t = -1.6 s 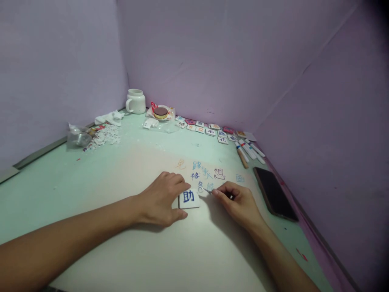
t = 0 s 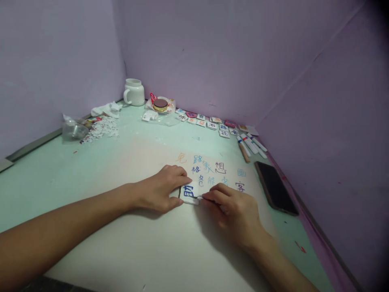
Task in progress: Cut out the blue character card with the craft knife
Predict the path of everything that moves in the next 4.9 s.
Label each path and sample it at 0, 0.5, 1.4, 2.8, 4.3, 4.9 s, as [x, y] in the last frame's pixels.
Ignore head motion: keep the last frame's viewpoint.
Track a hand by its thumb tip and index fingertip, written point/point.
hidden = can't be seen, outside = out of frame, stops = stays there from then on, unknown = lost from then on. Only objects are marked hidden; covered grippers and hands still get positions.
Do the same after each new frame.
left hand: [181, 201]/[193, 187] [186, 208]/[191, 186] [181, 199]/[189, 191] [184, 202]/[192, 192] stops

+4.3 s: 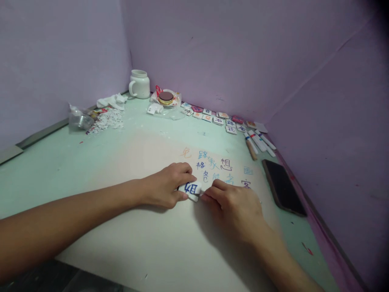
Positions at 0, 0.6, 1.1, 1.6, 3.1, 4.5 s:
left hand: [187, 196]/[196, 187] [187, 195]/[197, 186] [186, 196]/[195, 185] [187, 205]/[194, 177] [190, 202]/[190, 183] [190, 201]/[189, 184]

